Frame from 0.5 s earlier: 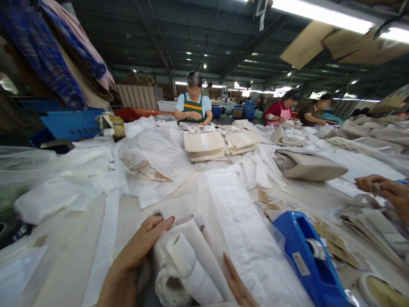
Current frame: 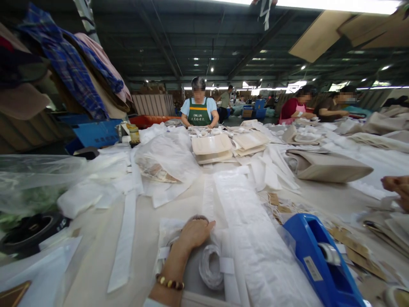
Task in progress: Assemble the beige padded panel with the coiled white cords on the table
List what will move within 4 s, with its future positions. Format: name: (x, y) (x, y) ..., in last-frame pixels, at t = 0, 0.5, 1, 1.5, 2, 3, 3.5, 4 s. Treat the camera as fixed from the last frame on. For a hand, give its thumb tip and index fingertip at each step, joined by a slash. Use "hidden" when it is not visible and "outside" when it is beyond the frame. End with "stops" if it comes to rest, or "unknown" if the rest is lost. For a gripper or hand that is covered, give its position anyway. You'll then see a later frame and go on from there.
beige padded panel with coiled white cords: (198, 286) (191, 263) (201, 231) (199, 233) (199, 233) (198, 297) outside outside
translucent white wrapping strip: (209, 198) (209, 198) (195, 206) (206, 212) (193, 212) (186, 255) (191, 281) (189, 288)

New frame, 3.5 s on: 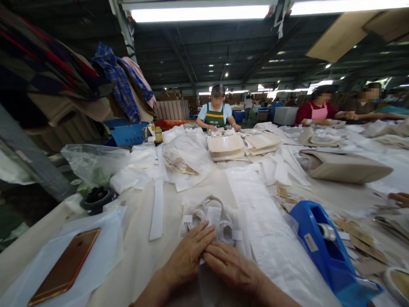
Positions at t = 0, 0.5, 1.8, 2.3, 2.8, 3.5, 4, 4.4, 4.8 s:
beige padded panel with coiled white cords: (211, 260) (211, 260) (212, 247) (214, 257) (210, 281) (213, 271) (213, 270) (215, 248) (214, 249)
translucent white wrapping strip: (212, 226) (211, 231) hidden (211, 234) (213, 236) (212, 253) (205, 246) (207, 232) (207, 235)
right hand: (210, 267)/(201, 262) (226, 221)/(218, 210) (206, 199)/(208, 198) (212, 199)/(208, 198) (224, 257)/(218, 245) (240, 253)/(244, 243) (239, 248)/(241, 237) stops

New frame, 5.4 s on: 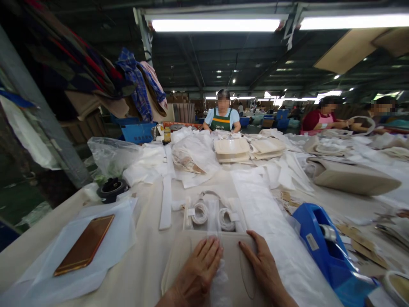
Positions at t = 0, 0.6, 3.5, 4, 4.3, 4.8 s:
translucent white wrapping strip: (215, 243) (214, 239) (213, 235) stops
left hand: (216, 268)/(223, 250) (213, 271)/(224, 261) (216, 267)/(224, 257) stops

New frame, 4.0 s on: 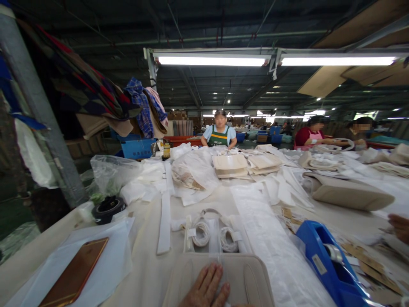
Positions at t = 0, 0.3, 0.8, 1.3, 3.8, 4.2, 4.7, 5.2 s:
beige padded panel with coiled white cords: (217, 273) (218, 272) (217, 270) (217, 272) (220, 282) (219, 286) stops
translucent white wrapping strip: (215, 256) (215, 257) (215, 257) (215, 259) outside outside outside outside
left hand: (221, 297)/(227, 285) (221, 295)/(225, 284) (224, 295)/(226, 282) (222, 296)/(229, 283) outside/(223, 274) outside/(222, 274) outside/(223, 274) outside/(223, 274)

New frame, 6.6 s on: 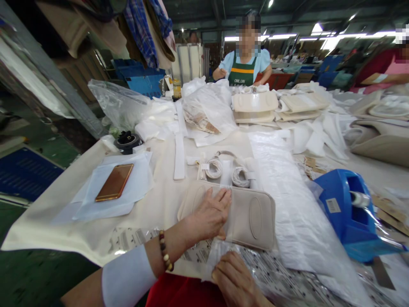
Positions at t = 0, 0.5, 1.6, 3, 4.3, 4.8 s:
translucent white wrapping strip: (220, 251) (219, 245) (223, 211) (224, 202) hidden hidden
piece of clear tape: hidden hidden hidden hidden (392, 233) (390, 262)
left hand: (226, 236)/(231, 198) (225, 232)/(229, 201) (217, 227)/(225, 218) (219, 229)/(225, 223) unknown
right hand: (217, 278)/(212, 282) (226, 261)/(219, 268) (227, 210)/(220, 216) (228, 207)/(225, 217) outside/(400, 243) (391, 265)/(376, 273)

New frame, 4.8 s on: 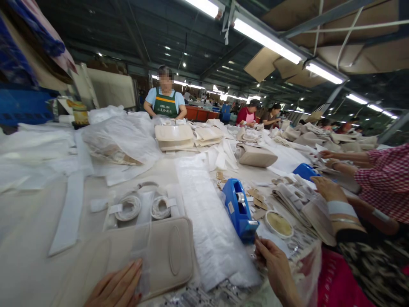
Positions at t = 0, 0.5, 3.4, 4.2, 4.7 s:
translucent white wrapping strip: hidden (139, 256) (136, 256) (145, 258) (137, 248)
piece of clear tape: hidden hidden (252, 247) (140, 257) (128, 268)
right hand: (255, 240)/(254, 249) (200, 294)/outside (251, 253)/(253, 258) (140, 247)/(139, 241) (143, 295)/(116, 288)

